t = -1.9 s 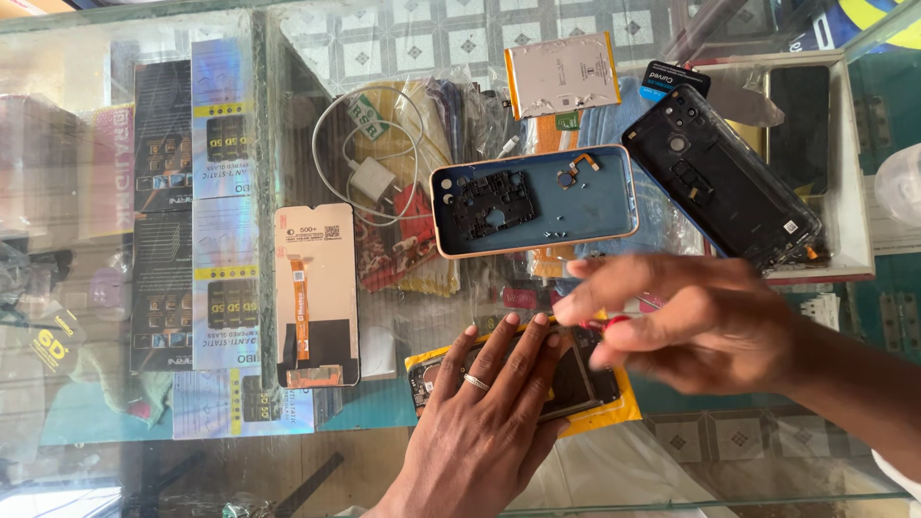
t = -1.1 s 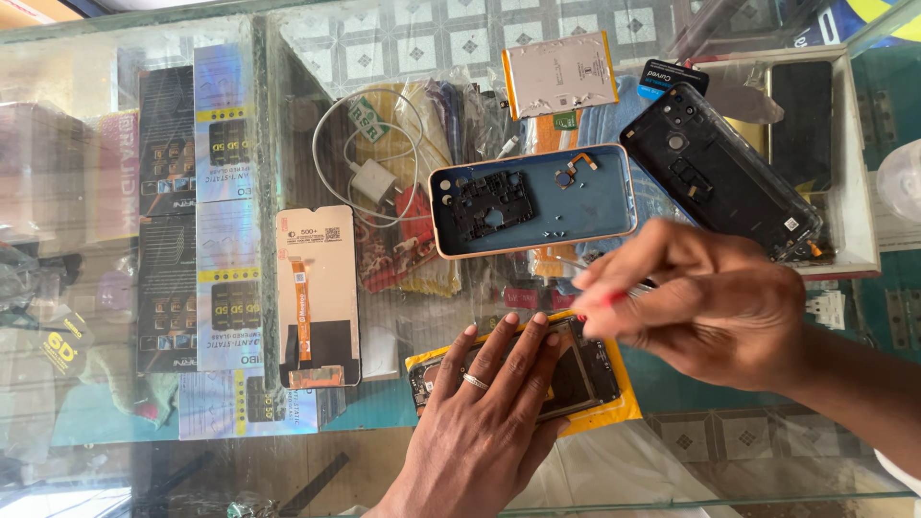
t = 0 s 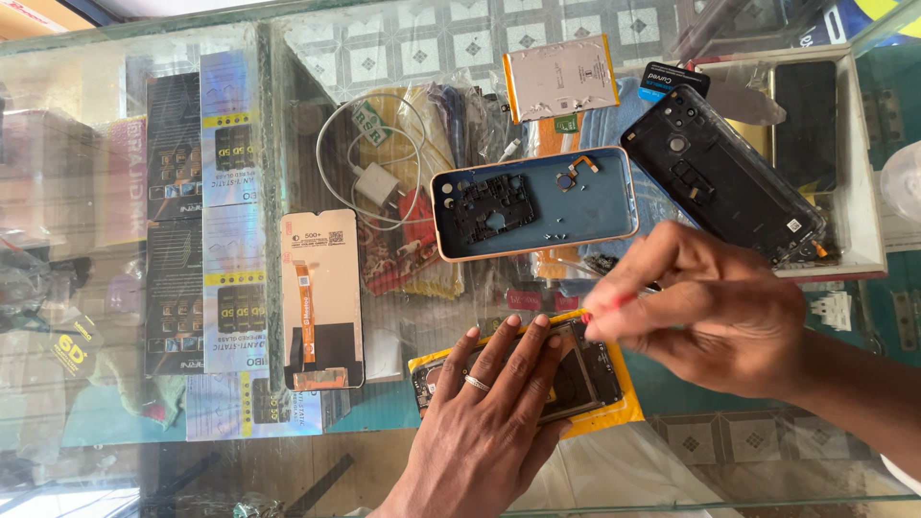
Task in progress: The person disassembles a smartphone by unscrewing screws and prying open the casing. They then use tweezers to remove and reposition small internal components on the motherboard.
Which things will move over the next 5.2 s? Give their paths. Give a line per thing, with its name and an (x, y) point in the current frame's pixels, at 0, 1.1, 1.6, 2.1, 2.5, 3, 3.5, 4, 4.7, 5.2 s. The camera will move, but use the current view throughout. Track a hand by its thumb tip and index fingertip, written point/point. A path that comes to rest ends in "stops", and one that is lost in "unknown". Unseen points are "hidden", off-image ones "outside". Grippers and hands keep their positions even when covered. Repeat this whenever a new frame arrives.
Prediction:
red precision screwdriver: (610, 305) (647, 305) (637, 298) (629, 265) (628, 277) (639, 265) (656, 261) (702, 270) (661, 301) (628, 306)
opened smartphone chassis with motherboard: (518, 377) (530, 362) (540, 352) (535, 349) (539, 345) (538, 343) (539, 342) (533, 349) (531, 338) (527, 334)
left hand: (565, 428)/(556, 336) (575, 415)/(572, 325) (583, 403)/(578, 314) (580, 400)/(574, 313) (584, 396)/(580, 308) (585, 393)/(579, 306) (584, 391)/(577, 303) (577, 398)/(573, 312) (572, 389)/(569, 303) (568, 383)/(565, 302)
right hand: (611, 341)/(603, 315) (663, 329)/(669, 290) (642, 333)/(648, 300) (644, 308)/(633, 269) (648, 308)/(645, 269) (656, 280)/(644, 237) (647, 294)/(645, 252) (693, 296)/(716, 225) (662, 317)/(675, 276) (641, 336)/(639, 307)

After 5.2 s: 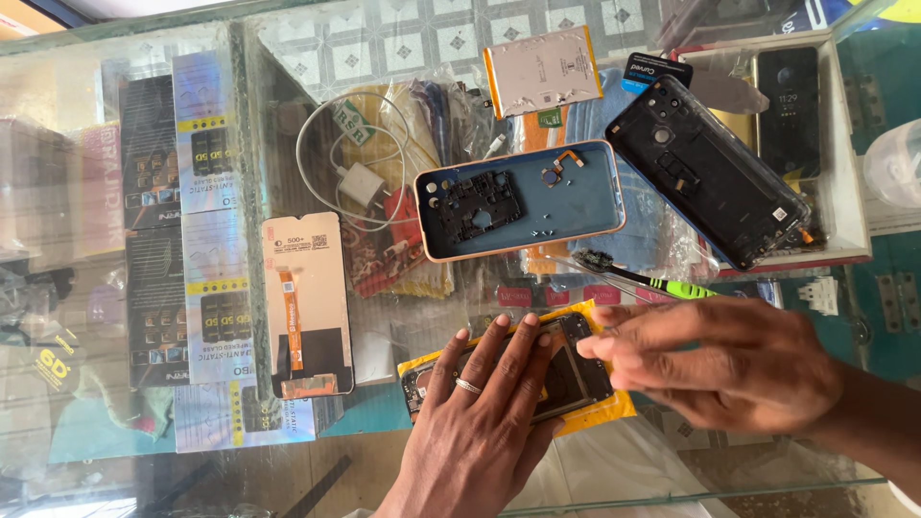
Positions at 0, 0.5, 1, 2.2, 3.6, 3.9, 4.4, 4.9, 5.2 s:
red precision screwdriver: (613, 354) (630, 361) (629, 332) (669, 301) (670, 376) (685, 387) (657, 380) (618, 361) (596, 346)
opened smartphone chassis with motherboard: (508, 374) (511, 379) (516, 375) (523, 373) (530, 376) (528, 377) (515, 379) (496, 377) (497, 369)
left hand: (555, 425)/(546, 338) (560, 431)/(551, 341) (564, 426)/(555, 337) (572, 427)/(563, 335) (579, 432)/(565, 334) (578, 434)/(566, 335) (567, 435)/(554, 339) (546, 427)/(535, 334) (542, 417)/(531, 329)
right hand: (629, 384)/(624, 358) (641, 402)/(647, 377) (657, 363)/(644, 326) (675, 338)/(700, 268) (668, 418)/(683, 395) (684, 398)/(684, 372) (655, 429)/(661, 404) (631, 403)/(630, 375) (620, 372)/(615, 338)

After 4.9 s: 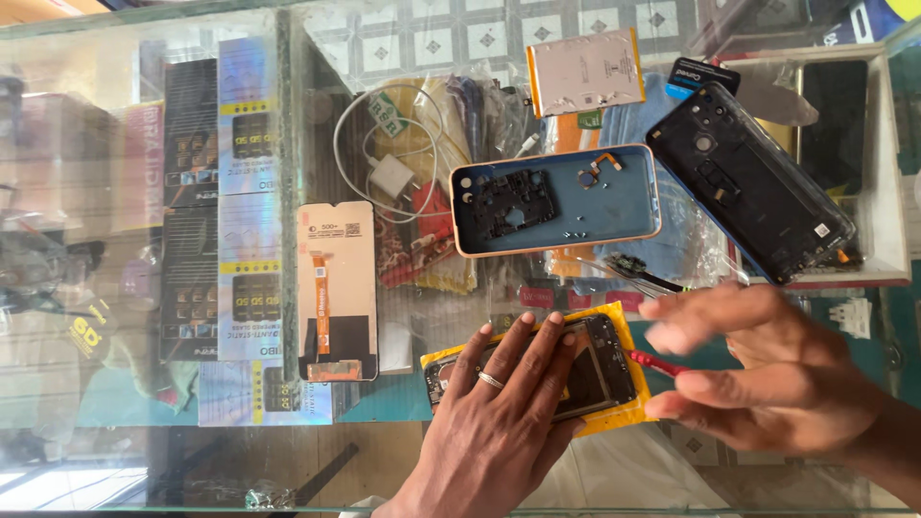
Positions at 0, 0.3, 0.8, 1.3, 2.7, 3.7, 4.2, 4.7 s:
red precision screwdriver: (662, 366) (638, 349) (644, 320) (571, 352) (520, 377) (525, 380) (500, 392) (493, 378)
opened smartphone chassis with motherboard: (530, 374) (529, 366) (501, 378) (483, 372) (444, 401) (430, 389) stops
left hand: (576, 427)/(573, 334) (571, 416)/(567, 329) (535, 414)/(529, 344) (513, 406)/(508, 345) (481, 443)/(473, 371) (464, 428)/(449, 365) stops
right hand: (671, 408)/(678, 379) (658, 377)/(662, 342) (650, 327)/(629, 307) (576, 365)/(576, 346) (529, 394)/(520, 356) (539, 388)/(536, 371) (505, 423)/(495, 416) (517, 396)/(506, 375)

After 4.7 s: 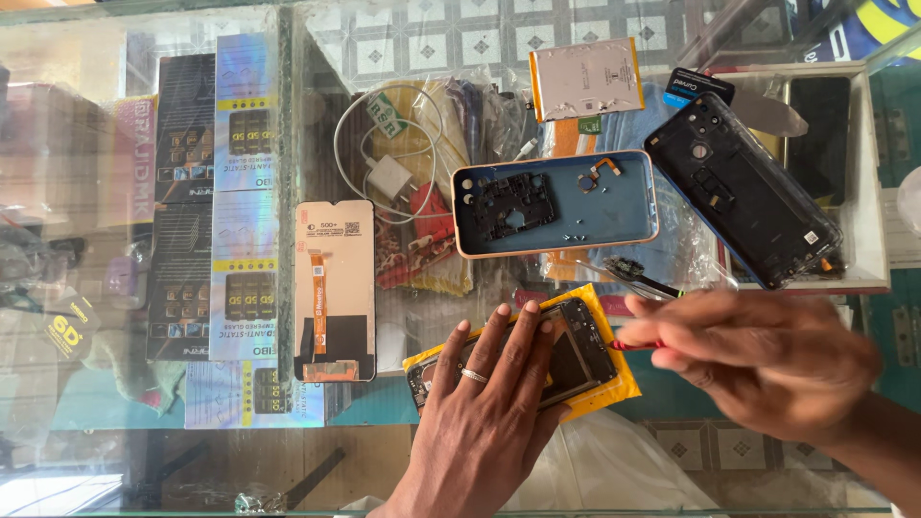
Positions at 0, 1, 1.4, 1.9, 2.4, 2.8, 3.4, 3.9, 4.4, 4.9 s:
red precision screwdriver: (639, 344) (647, 333) (668, 349) (701, 318) (666, 346) (668, 373) (721, 354) (701, 359) (683, 362) (688, 328)
opened smartphone chassis with motherboard: (512, 363) (518, 360) (520, 357) (510, 351) (503, 346) (497, 341) (481, 335) (486, 357) (486, 349) (484, 334)
yellow Meetoo padded packet: (524, 366) (524, 366) (524, 366) (521, 354) (507, 347) (494, 342) stops
left hand: (561, 413)/(541, 330) (568, 411)/(547, 324) (570, 409)/(548, 321) (559, 396)/(537, 309) unknown
right hand: (668, 367)/(668, 337) (682, 347)/(681, 310) (661, 379)/(689, 332) (682, 349)/(705, 289) (665, 377)/(695, 327) (666, 415)/(696, 372) (709, 444)/(763, 383) (696, 429)/(686, 395) (689, 414)/(725, 378) (687, 373)/(704, 310)

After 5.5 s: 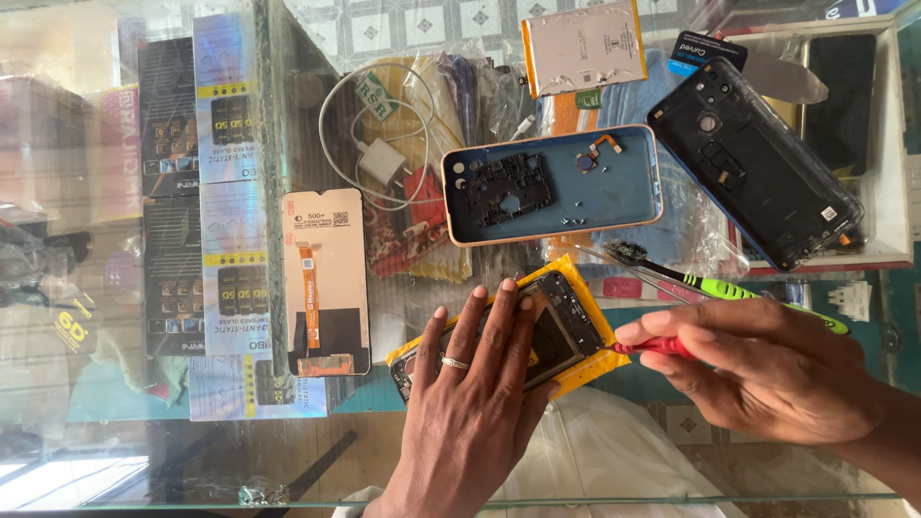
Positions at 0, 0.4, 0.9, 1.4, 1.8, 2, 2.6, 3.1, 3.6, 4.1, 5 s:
red precision screwdriver: (655, 345) (645, 340) (665, 359) (664, 378) (653, 354) (639, 341) (648, 336) (641, 350) (658, 313) (620, 287) (630, 333)
opened smartphone chassis with motherboard: (498, 348) (496, 344) (496, 340) (494, 339) (494, 340) (493, 340) (490, 338) (489, 337) (492, 339) (495, 365) (445, 313)
yellow Meetoo padded packet: (509, 350) (509, 350) (509, 350) (509, 350) (509, 350) (509, 350) (509, 350) (509, 350) (509, 350) (500, 366) (522, 408)
right hand: (660, 366)/(673, 327) (654, 363)/(667, 324) (675, 400)/(679, 383) (669, 403)/(656, 368) (656, 392)/(657, 367) (657, 384)/(643, 357) (660, 369)/(644, 328) (637, 393)/(652, 355) (663, 349)/(682, 333) (639, 347)/(621, 303) (619, 398)/(609, 341)

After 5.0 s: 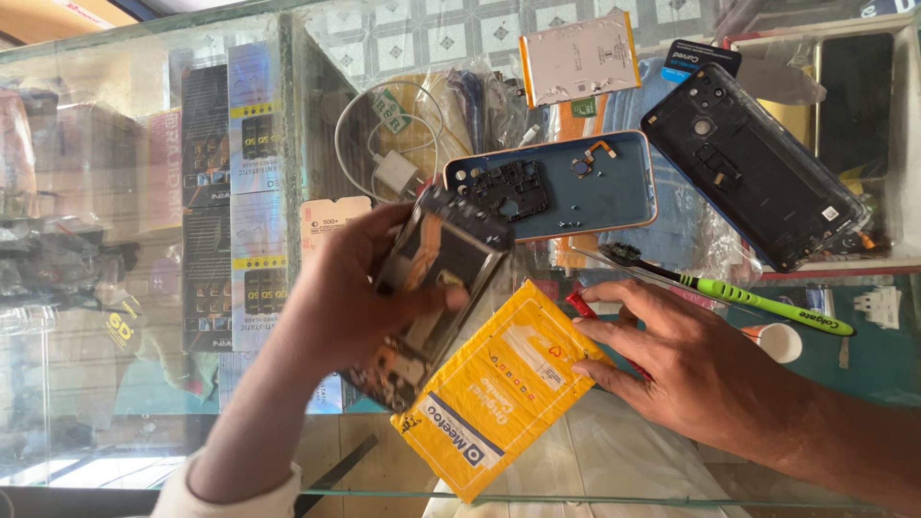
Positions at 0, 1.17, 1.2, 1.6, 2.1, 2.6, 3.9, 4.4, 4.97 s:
red precision screwdriver: (593, 319) (614, 351) stops
opened smartphone chassis with motherboard: (424, 299) (465, 220) (465, 219) (467, 210) (461, 204) (476, 155) (347, 109) (468, 226) (468, 229)
left hand: (463, 299)/(437, 212) (511, 241)/(521, 196) (514, 240)/(522, 198) (533, 226)/(537, 189) (536, 223)/(542, 187) (468, 168)/(480, 142) (340, 80)/(327, 56) (463, 196)/(448, 157) (467, 199)/(453, 164)
right hand: (585, 379)/(576, 327) (563, 357)/(627, 188) (558, 358)/(619, 182) (569, 369)/(593, 181) (575, 368)/(588, 192) (625, 299)/(640, 144) (580, 308)/(581, 243) (563, 367)/(541, 344) (545, 326)/(529, 292)

